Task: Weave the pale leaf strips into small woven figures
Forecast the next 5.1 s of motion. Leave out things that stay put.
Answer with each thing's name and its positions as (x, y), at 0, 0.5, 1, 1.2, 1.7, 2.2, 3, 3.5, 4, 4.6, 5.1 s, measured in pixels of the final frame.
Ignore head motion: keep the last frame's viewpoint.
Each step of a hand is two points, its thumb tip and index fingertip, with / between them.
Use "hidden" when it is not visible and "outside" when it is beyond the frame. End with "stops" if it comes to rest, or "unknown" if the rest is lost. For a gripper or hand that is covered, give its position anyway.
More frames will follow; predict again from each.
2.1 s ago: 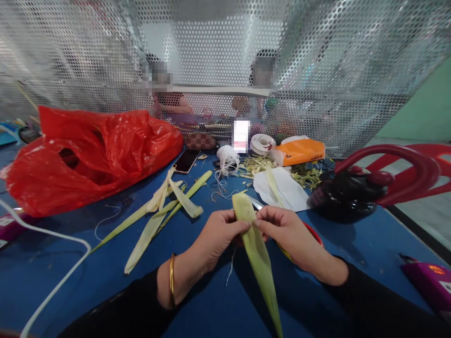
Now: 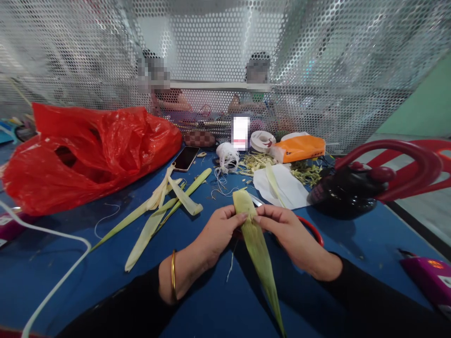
pale green corn husk leaf: (257, 248) (259, 249) (255, 259) (256, 260) (248, 260) (248, 254) (245, 243) (242, 236) (242, 221) (236, 211) (227, 201)
pale husk strip: hidden hidden hidden hidden hidden (250, 216) (248, 217) (244, 217) (250, 211) (251, 211) (270, 211)
left hand: (253, 214)/(256, 217) (255, 216)/(256, 221) (253, 213)/(253, 217) (252, 214)/(252, 219) (254, 219)/(254, 224) (249, 208)/(247, 214) (247, 207)/(245, 213) (241, 203)/(238, 211) (251, 213)/(249, 218) (242, 205)/(241, 209) (235, 202)/(235, 205)
right hand: (251, 220)/(253, 224) (258, 212)/(257, 221) (252, 221)/(254, 228) (254, 220)/(258, 231) (256, 214)/(264, 230) (245, 230)/(248, 231) (246, 228)/(250, 230) (247, 229)/(250, 230) (247, 223)/(253, 226) (248, 226)/(254, 232) (266, 232)/(271, 239)

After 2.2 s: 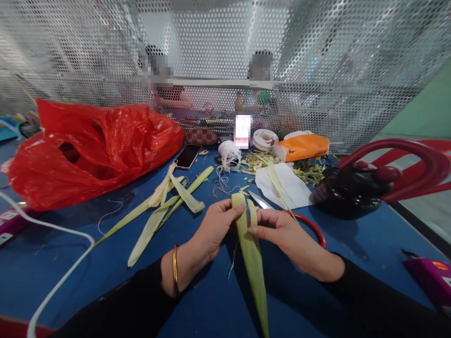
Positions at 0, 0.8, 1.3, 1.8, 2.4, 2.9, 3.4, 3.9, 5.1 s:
pale green corn husk leaf: (250, 252) (247, 240) (244, 234) (245, 219) (239, 209) (230, 199) (230, 200) (244, 216) (259, 244)
pale husk strip: (253, 214) (251, 215) (247, 215) (252, 209) (254, 209) (275, 209) (312, 172) (271, 182) (270, 184)
left hand: (251, 206)/(250, 212) (250, 206)/(248, 211) (243, 201)/(240, 209) (254, 211)/(251, 216) (245, 203)/(243, 207) (237, 200)/(237, 203) (237, 200)/(238, 203) (252, 212)/(250, 216) (256, 218)/(254, 223)
right hand: (248, 227)/(251, 229) (249, 225)/(252, 228) (249, 227)/(252, 227) (249, 221)/(255, 224) (250, 223)/(256, 230) (269, 230)/(274, 237) (301, 188)/(297, 170) (273, 197)/(270, 192) (258, 221)/(267, 232)

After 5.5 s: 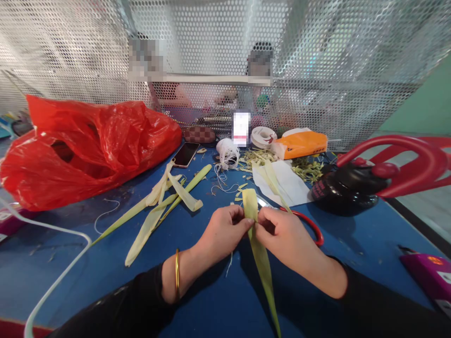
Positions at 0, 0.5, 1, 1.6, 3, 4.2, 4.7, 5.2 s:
pale green corn husk leaf: (259, 249) (259, 252) (260, 243) (265, 246) (248, 256) (252, 239) (253, 235) (247, 226)
pale husk strip: hidden hidden hidden hidden (263, 223) (253, 209) stops
left hand: (253, 221)/(251, 226) (256, 222)/(253, 227) (255, 210)/(256, 217) (255, 212)/(254, 218) (251, 208)/(248, 217) (247, 205)/(244, 211) (252, 207)/(247, 217) (244, 202)/(241, 210)
right hand: (258, 226)/(265, 234) (256, 225)/(264, 234) (255, 214)/(258, 222) (259, 213)/(257, 218) (258, 213)/(264, 232) (250, 221)/(259, 227) (251, 218)/(262, 226) (249, 221)/(254, 225)

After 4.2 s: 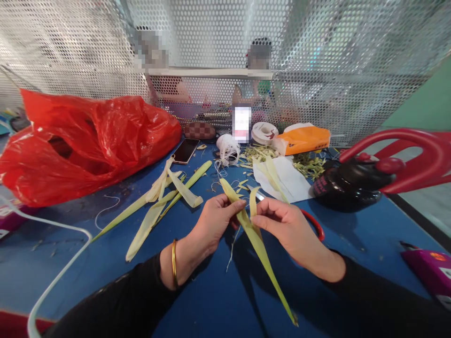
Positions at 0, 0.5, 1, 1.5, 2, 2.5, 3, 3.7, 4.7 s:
pale green corn husk leaf: (252, 235) (253, 231) (247, 222) (243, 209) (238, 204) (241, 210) (224, 203) (202, 201) (256, 229)
pale husk strip: (253, 205) (255, 204) (254, 205) (267, 194) (326, 202) (276, 204) (252, 226) (255, 214) (297, 168)
left hand: (247, 201)/(244, 207) (252, 203)/(247, 213) (244, 198)/(241, 207) (238, 196)/(237, 203) (235, 195)/(233, 202) (242, 199)/(238, 194) (244, 197)/(240, 207) (216, 175)/(219, 182) (261, 218)/(256, 221)
right hand: (250, 217)/(259, 223) (251, 214)/(262, 222) (249, 217)/(254, 221) (262, 207)/(269, 214) (306, 229)/(310, 231) (270, 210)/(267, 211) (250, 233)/(245, 236) (262, 228)/(255, 231) (260, 205)/(258, 207)

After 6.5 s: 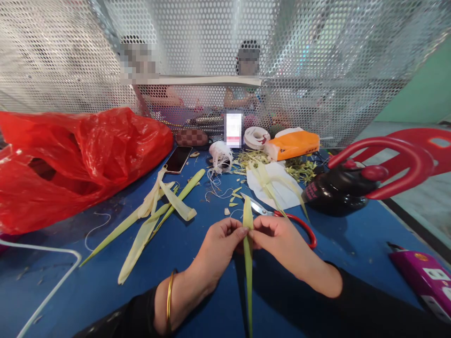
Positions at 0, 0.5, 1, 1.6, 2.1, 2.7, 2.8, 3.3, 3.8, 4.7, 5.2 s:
pale green corn husk leaf: (248, 252) (250, 251) (249, 254) (251, 255) (254, 255) (253, 254) (254, 254) (246, 254) (251, 259) (254, 265) (256, 264)
left hand: (252, 226)/(247, 235) (252, 225)/(246, 232) (255, 227)/(248, 236) (253, 225)/(254, 237) (247, 221)/(257, 230) (255, 226)/(249, 233) (255, 225)/(250, 233) (249, 223)/(243, 229) (249, 223)/(242, 228) (242, 221)/(242, 227) (240, 219)/(240, 226)
right hand: (248, 233)/(256, 242) (248, 229)/(251, 237) (250, 234)/(257, 241) (249, 233)/(256, 239) (250, 226)/(251, 230) (248, 226)/(253, 233) (249, 226)/(254, 234) (244, 233)/(250, 238) (252, 226)/(254, 239) (256, 231)/(255, 250) (264, 230)/(263, 250)

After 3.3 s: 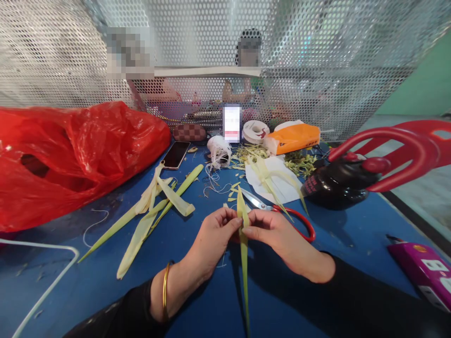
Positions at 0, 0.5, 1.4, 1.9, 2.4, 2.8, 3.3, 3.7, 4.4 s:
pale green corn husk leaf: (244, 248) (249, 253) (251, 259) (254, 258) (239, 256) (241, 253) (244, 239) (242, 238) (239, 224)
left hand: (247, 218)/(241, 224) (246, 217)/(240, 223) (239, 215)/(240, 221) (238, 214)/(238, 221) (237, 209)/(234, 216) (237, 207)/(236, 215) (249, 219)/(242, 224) (241, 212)/(236, 219) (244, 213)/(238, 221)
right hand: (242, 228)/(247, 232) (250, 220)/(251, 234) (253, 225)/(253, 244) (261, 225)/(260, 244) (249, 230)/(244, 224) (239, 239)/(243, 242) (242, 228)/(251, 233) (241, 228)/(246, 231) (246, 221)/(253, 228)

